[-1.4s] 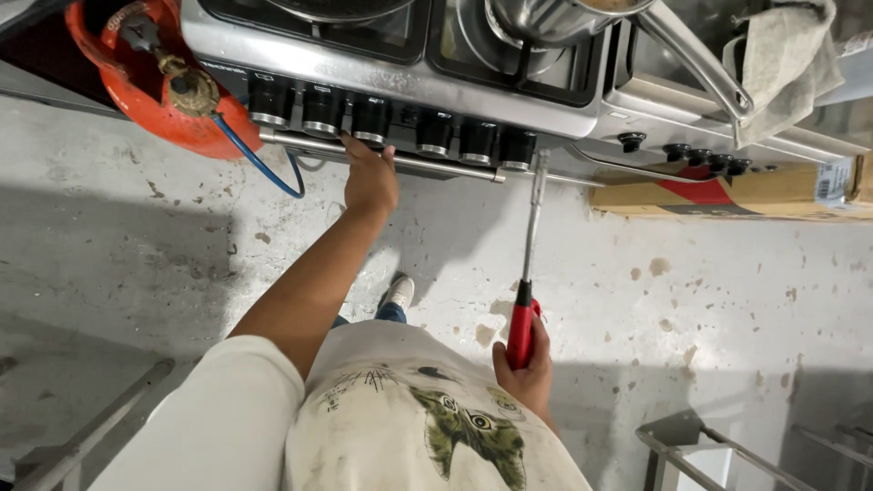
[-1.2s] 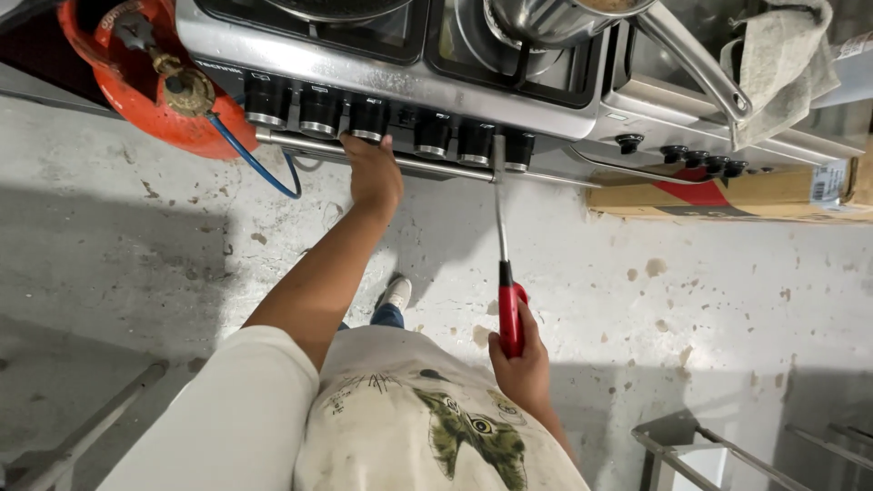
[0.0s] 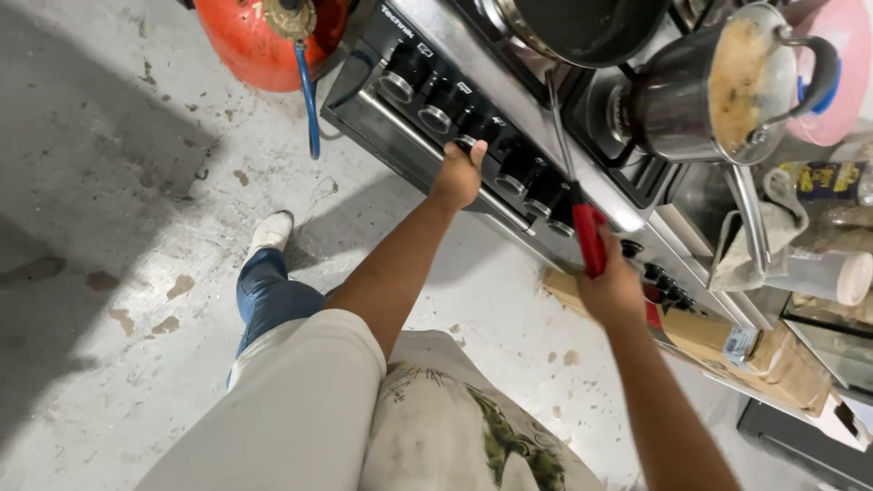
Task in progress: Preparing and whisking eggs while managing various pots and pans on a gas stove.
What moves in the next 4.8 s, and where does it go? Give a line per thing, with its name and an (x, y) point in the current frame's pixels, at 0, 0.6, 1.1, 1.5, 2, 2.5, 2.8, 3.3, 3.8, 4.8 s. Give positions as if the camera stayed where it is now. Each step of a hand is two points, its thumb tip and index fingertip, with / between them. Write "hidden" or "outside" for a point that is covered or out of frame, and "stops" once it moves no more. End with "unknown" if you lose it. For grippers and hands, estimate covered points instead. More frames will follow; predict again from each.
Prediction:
red long-neck gas lighter: (580, 207) (593, 352) (625, 364) (721, 350) (698, 311) (710, 296) (712, 297) (717, 299) (723, 299) (705, 283)
black frying pan: (587, 19) (587, 19) (587, 19) (587, 19) (582, 26) (624, 6) (615, 3) outside outside outside
black stove knob: (476, 131) (492, 143) (443, 195) stops
left hand: (484, 142)/(459, 150) (458, 144)/(446, 162) (374, 159)/(364, 152) outside outside outside outside outside outside outside
right hand: (585, 275)/(608, 225) (535, 397)/(565, 362) (544, 390)/(578, 364) (617, 362)/(668, 356) (635, 326)/(668, 329) (640, 329)/(678, 334) (635, 340)/(674, 336) (639, 339)/(670, 342) (640, 340)/(672, 335) (614, 385)/(646, 383)

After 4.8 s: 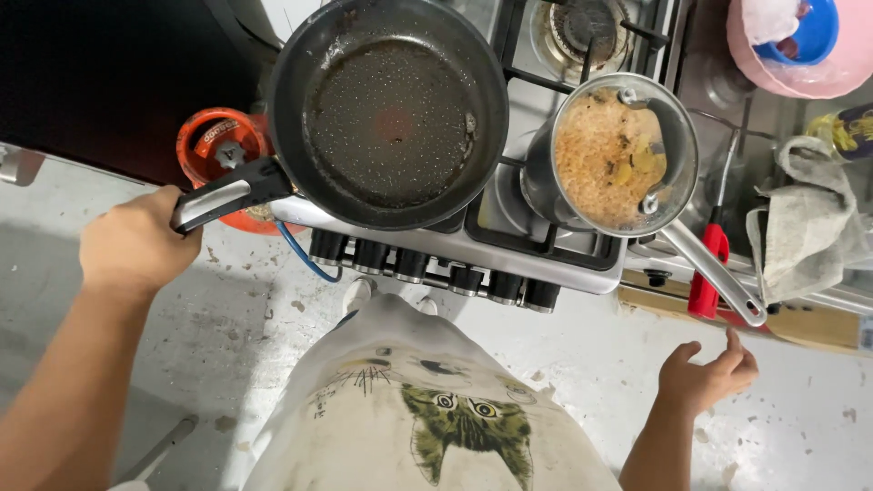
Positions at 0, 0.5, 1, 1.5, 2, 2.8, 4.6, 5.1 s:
black frying pan: (389, 112) (394, 104) (417, 116) (452, 149) (666, 246) stops
long-handled mesh strainer: hidden hidden hidden hidden hidden outside (669, 187) (645, 214)
metal spoon: hidden hidden hidden hidden hidden hidden outside (265, 43)
left hand: (190, 222)/(178, 219) (200, 226)/(194, 206) (202, 202)/(195, 188) (247, 243)/(180, 169) (24, 405)/outside outside unknown
right hand: (696, 352)/(727, 338) (688, 368)/(720, 352) (677, 370)/(709, 359) (553, 336)/(542, 334) (552, 213)/(527, 193) outside (846, 434)/(826, 420) (818, 461)/(803, 432)

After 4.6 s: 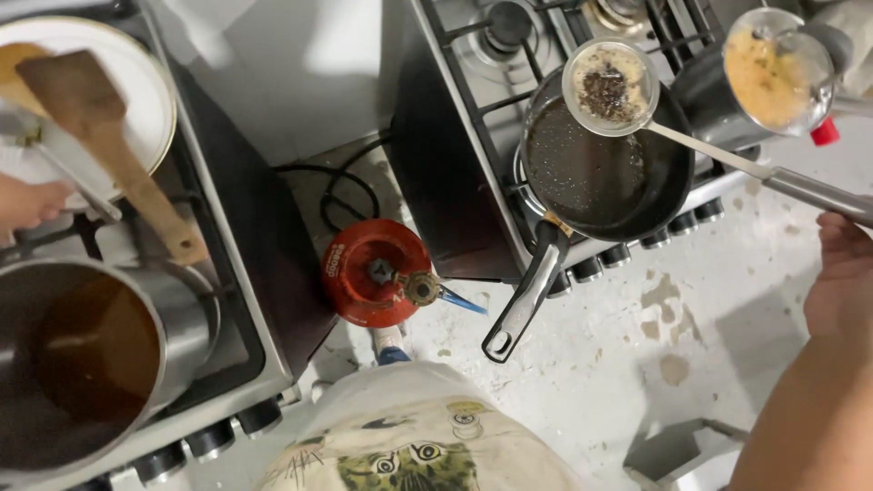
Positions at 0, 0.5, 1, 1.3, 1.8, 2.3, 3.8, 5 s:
long-handled mesh strainer: (610, 87) (603, 120) (640, 125) (637, 144) (574, 137) (597, 146) (583, 155) (588, 152)
metal spoon: (19, 128) (199, 181) (688, 324) (646, 237) (497, 105) (526, 110) (575, 114) (579, 128)
right hand: outside/(854, 220) (866, 259)/(841, 240) outside outside (782, 173)/(790, 179) (824, 195)/(828, 205) (778, 258)/(777, 258) (776, 261)/(774, 261)

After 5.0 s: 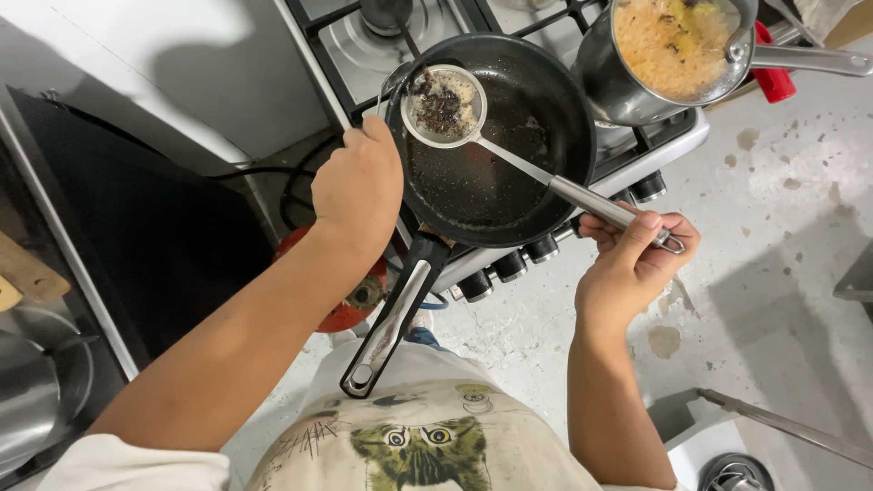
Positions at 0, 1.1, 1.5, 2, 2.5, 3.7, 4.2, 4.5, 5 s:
long-handled mesh strainer: (443, 106) (456, 106) (461, 97) (459, 100) (452, 104) (463, 96) stops
metal spoon: (401, 79) (423, 37) (431, 63) (425, 51) (427, 87) (431, 50) (432, 59) (434, 49) (434, 64)
left hand: (376, 148)/(368, 142) (389, 101)/(387, 89) (397, 120)/(395, 106) (398, 126)/(394, 113) (403, 151)/(398, 147) (397, 114)/(393, 99) (402, 123)/(397, 110) (403, 119)/(398, 107) (404, 126)/(399, 116)

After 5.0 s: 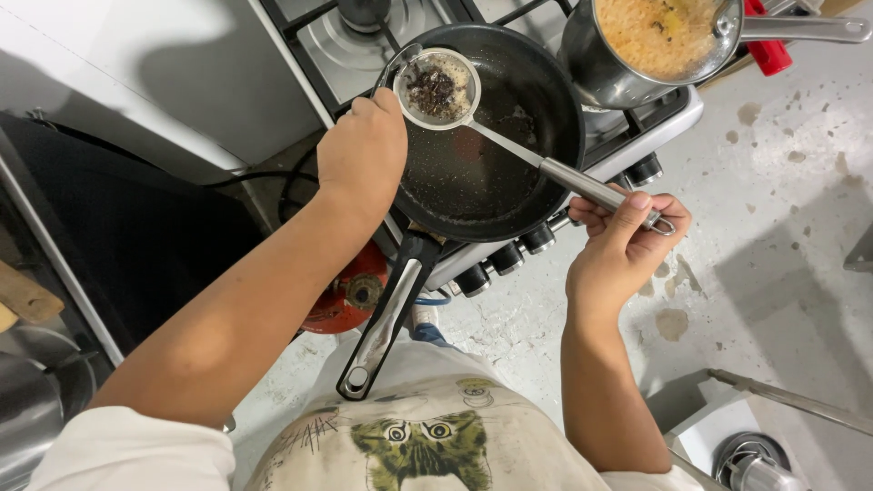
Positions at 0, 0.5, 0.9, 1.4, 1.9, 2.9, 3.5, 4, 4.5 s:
long-handled mesh strainer: (438, 89) (440, 85) (440, 85) (441, 87) (438, 85) (529, 84) (484, 148) (445, 175) (426, 169)
metal spoon: (405, 59) (398, 40) (417, 66) (418, 66) (398, 50) (336, 95) (326, 99) (315, 104) (355, 157)
left hand: (380, 124)/(374, 114) (372, 112)/(364, 100) (387, 126)/(381, 119) (388, 136)/(378, 126) (371, 125)/(360, 111) (308, 171)/(285, 177) (296, 172)/(276, 182) (286, 176)/(265, 185) (301, 226)/(280, 233)
right hand: (646, 200)/(649, 201) (649, 205)/(653, 204) (649, 205)/(652, 204) (647, 207)/(650, 207) (655, 207)/(659, 206) (701, 235)/(715, 234) (699, 288)/(717, 277) (682, 297)/(695, 284) (681, 272)/(685, 269)

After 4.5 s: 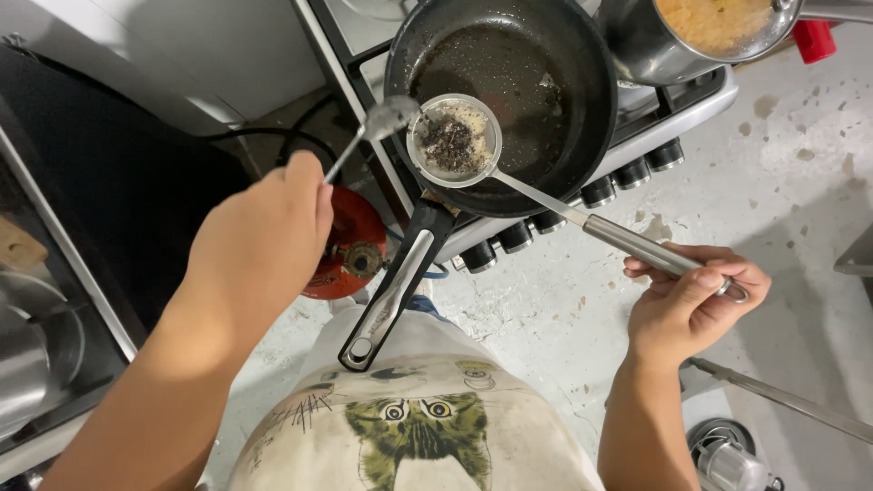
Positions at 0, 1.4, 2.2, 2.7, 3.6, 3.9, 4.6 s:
long-handled mesh strainer: (454, 140) (451, 142) (454, 106) (491, 79) (442, 62) (439, 73) (440, 72)
metal spoon: (390, 117) (436, 139) (348, 78) (338, 83) (337, 63) (366, 30) (415, 67)
left hand: (325, 187)/(301, 193) (349, 191)/(327, 192) (290, 163)/(271, 167) (279, 165)/(261, 170) (283, 148)/(264, 151) (320, 124)/(302, 129) (357, 112)/(350, 119)
right hand: (714, 274)/(715, 272) (732, 275)/(723, 273) (663, 259)/(686, 250) (705, 209)/(714, 213) (648, 234)/(667, 231) (686, 249)/(691, 245) (691, 272)/(696, 261)

